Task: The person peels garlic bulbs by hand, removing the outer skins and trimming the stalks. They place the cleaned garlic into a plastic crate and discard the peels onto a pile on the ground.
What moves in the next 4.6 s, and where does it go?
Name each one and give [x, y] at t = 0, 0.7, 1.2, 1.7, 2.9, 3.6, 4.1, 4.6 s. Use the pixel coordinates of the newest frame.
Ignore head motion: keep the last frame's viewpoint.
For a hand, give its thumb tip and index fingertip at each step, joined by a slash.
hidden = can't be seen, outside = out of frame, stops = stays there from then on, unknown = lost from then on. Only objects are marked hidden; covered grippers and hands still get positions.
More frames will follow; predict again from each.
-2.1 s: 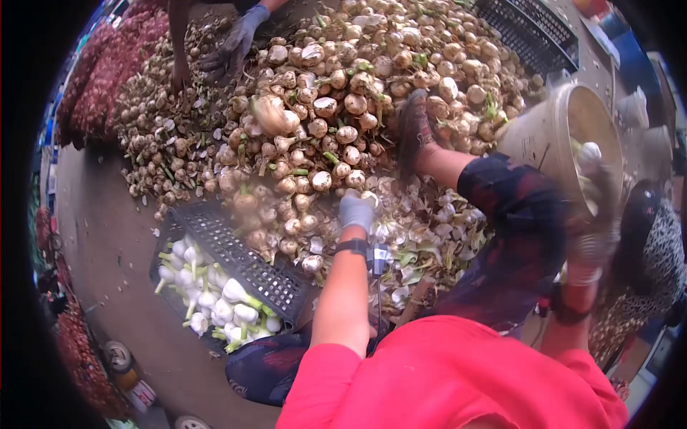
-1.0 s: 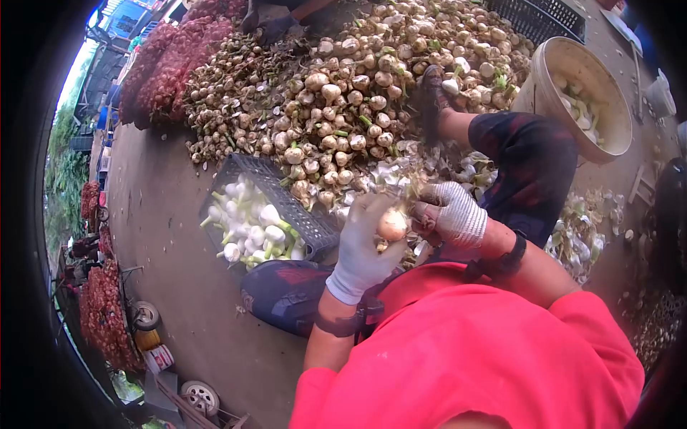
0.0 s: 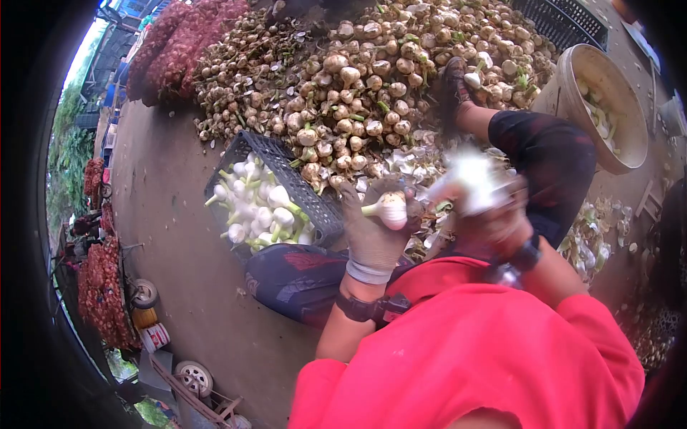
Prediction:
garlic bulb with green stalk: [391, 210] [400, 211] [308, 207] [340, 193] [417, 241] [417, 225] [403, 237] [398, 243]
garlic bulb with pale stalk: hidden hidden hidden [372, 181] [423, 209] [428, 187] [410, 203] [416, 215]
left hand: [336, 184]/[388, 179] [403, 198]/[398, 180] [278, 194]/[291, 176] [333, 175]/[340, 172] [425, 218]/[418, 187] [425, 198]/[421, 175] [396, 211]/[402, 177] [416, 218]/[407, 188]
right hand: [489, 170]/[462, 163] [413, 213]/[416, 211] [456, 199]/[448, 194] [374, 181]/[379, 177] [446, 199]/[431, 199] [450, 206]/[438, 208] [465, 178]/[462, 169] [435, 218]/[435, 215]

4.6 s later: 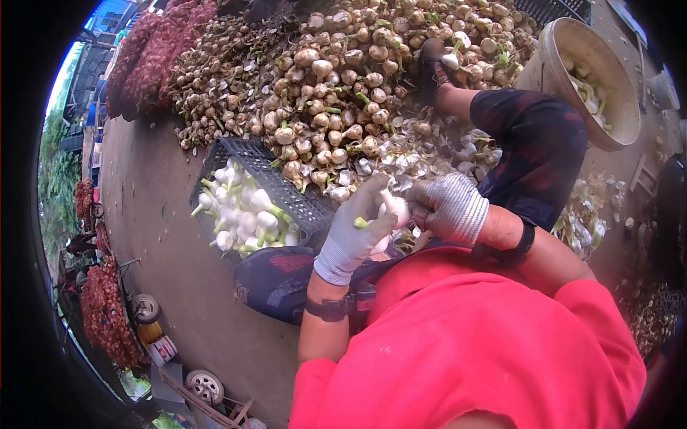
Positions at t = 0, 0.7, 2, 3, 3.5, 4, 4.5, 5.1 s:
garlic bulb with green stalk: [378, 242] [392, 274] [398, 224] [511, 145] hidden hidden hidden hidden
garlic bulb with pale stalk: [394, 211] [420, 263] [428, 177] hidden hidden hidden hidden hidden
left hand: [393, 215]/[383, 183] [414, 264]/[421, 254] [407, 198]/[409, 191] [408, 203]/[421, 115] [379, 201]/[382, 205] [400, 181]/[388, 173] [447, 174]/[443, 177] [443, 176]/[442, 173]
right hand: [414, 213]/[415, 209] [420, 212]/[420, 197] [443, 173]/[421, 162] [522, 149]/[515, 112] [514, 130]/[505, 118] [388, 149]/[389, 130] [453, 114]/[450, 106] [466, 154]/[471, 146]

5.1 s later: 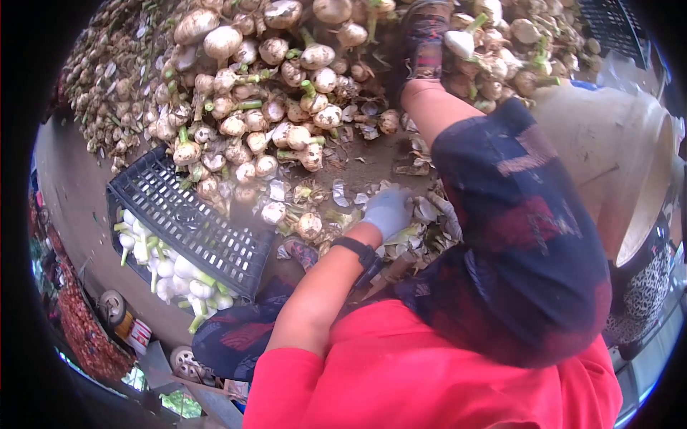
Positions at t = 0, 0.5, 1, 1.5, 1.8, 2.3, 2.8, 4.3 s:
small garlic bulb with short stalk: hidden hidden [352, 347] [319, 381] [350, 391] [351, 398] [358, 387] [299, 383]
left hand: [410, 207]/[407, 196] [345, 192]/[342, 186] [349, 364]/[360, 331] [338, 386]/[304, 374] [352, 382]/[334, 409] [353, 388]/[344, 405] [355, 393]/[357, 395] [267, 384]/[279, 381]
right hand: [440, 157]/[448, 142] [471, 193]/[472, 182] [534, 390]/[547, 367] [363, 410]/[350, 382] [364, 389]/[359, 381] [373, 403]/[367, 397] [380, 381]/[375, 382] [408, 364]/[409, 361]

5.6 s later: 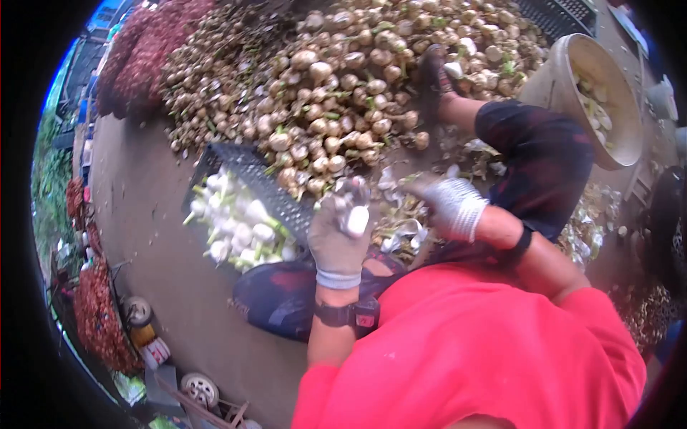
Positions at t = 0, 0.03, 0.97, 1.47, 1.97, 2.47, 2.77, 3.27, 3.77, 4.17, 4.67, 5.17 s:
small garlic bulb with short stalk: [356, 220] [361, 220] [355, 224] [388, 273] [363, 255] [379, 270] [331, 237] [569, 143] hidden hidden hidden hidden
large garlic bulb: hidden hidden [366, 200] [398, 247] [392, 213] [404, 256] [321, 213] [600, 126] hidden hidden hidden hidden
peeled white garlic bulb: [453, 70] [453, 70] [453, 70] [453, 70] [453, 70] [453, 70] [453, 70] [453, 70] [455, 64] [456, 59] [532, 125] [578, 87]
small garlic bulb with thin stalk: hidden hidden hidden hidden hidden hidden hidden hidden hidden hidden [365, 135] [368, 205]
left hand: [327, 200]/[346, 192] [341, 198]/[359, 193] [387, 211]/[361, 184] [401, 261]/[389, 228] [369, 227]/[366, 218] [391, 255]/[389, 251] [298, 216]/[308, 199] [585, 133]/[586, 93] [376, 198]/[374, 197] [379, 136]/[369, 127] [373, 137]/[359, 136] [380, 206]/[362, 180]
right hand: [429, 218]/[403, 193] [420, 227]/[392, 206] [387, 185]/[374, 171] [419, 230]/[414, 238] [422, 226]/[409, 233] [419, 226]/[424, 213] [493, 309]/[479, 311] [457, 187]/[457, 165] [461, 65]/[460, 51] [457, 69]/[454, 63] [520, 105]/[493, 76] [373, 181]/[386, 207]

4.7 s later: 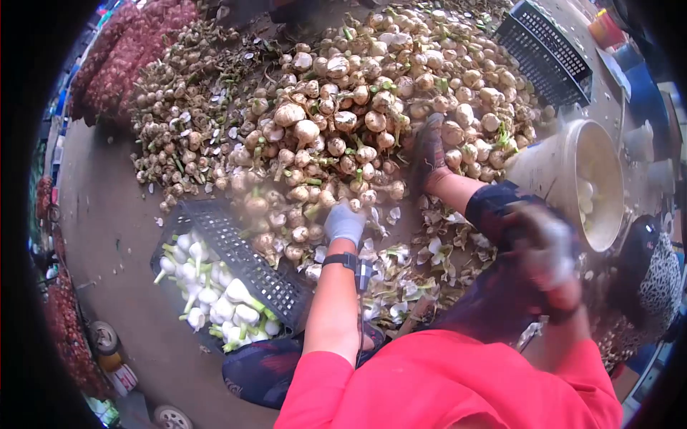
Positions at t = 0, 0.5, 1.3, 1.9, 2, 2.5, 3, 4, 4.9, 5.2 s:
peeled white garlic bulb: [526, 223] [575, 182] stops
small garlic bulb with thin stalk: [350, 205] [377, 332] [410, 375] [402, 364] [412, 359] [406, 351] [403, 387] [415, 368] [412, 352] [408, 352]
left hand: [359, 210]/[343, 204] [388, 332]/[372, 310] [419, 375]/[412, 370] [386, 356]/[413, 349] [407, 362]/[417, 346] [406, 358]/[402, 340] [384, 407]/[398, 366] [423, 379]/[422, 343] [414, 344]/[416, 337] [414, 349]/[411, 347]
right hand: [528, 230]/[513, 205] [385, 315]/[393, 331] [427, 366]/[424, 368] [432, 355]/[422, 355] [438, 349]/[426, 350] [434, 353]/[419, 353] [445, 320]/[436, 298] [441, 310]/[440, 300] [434, 355]/[430, 347] [426, 353]/[422, 348]

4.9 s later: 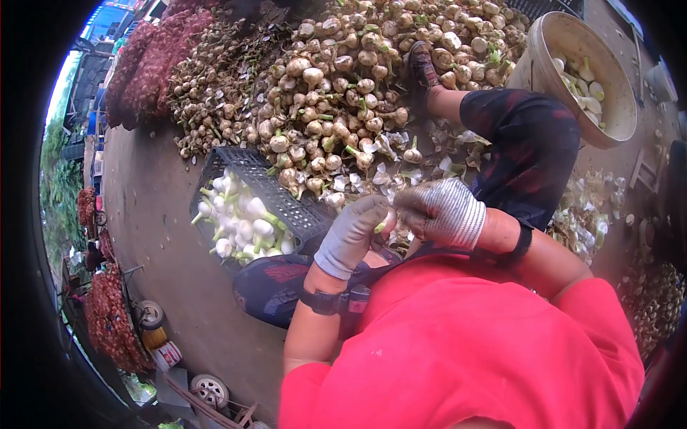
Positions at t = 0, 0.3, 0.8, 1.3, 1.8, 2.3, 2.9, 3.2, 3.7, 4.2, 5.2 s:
small garlic bulb with thin stalk: [385, 221] [385, 226] [371, 190] [351, 217] [354, 187] [346, 189] [359, 240] [352, 251] [354, 225] [345, 215] [298, 248]
garlic bulb with thick stalk: hidden hidden hidden hidden hidden [361, 136] [361, 210] [361, 226] [361, 209] [362, 195] [307, 214]
left hand: [385, 210]/[394, 209] [391, 222]/[393, 226] [381, 201]/[363, 174] [354, 197]/[365, 186] [371, 179]/[361, 164] [338, 167]/[342, 160] [378, 222]/[340, 191] [343, 219]/[359, 212] [350, 203]/[363, 198] [342, 190]/[362, 194] [286, 234]/[283, 221]
right hand: [407, 220]/[404, 216] [401, 224]/[400, 223] [387, 203]/[391, 197] [421, 190]/[411, 163] [374, 154]/[369, 129] [365, 137]/[360, 131] [373, 196]/[368, 202] [393, 218]/[381, 224] [386, 229]/[387, 226] [413, 189]/[415, 179] [424, 216]/[420, 214]

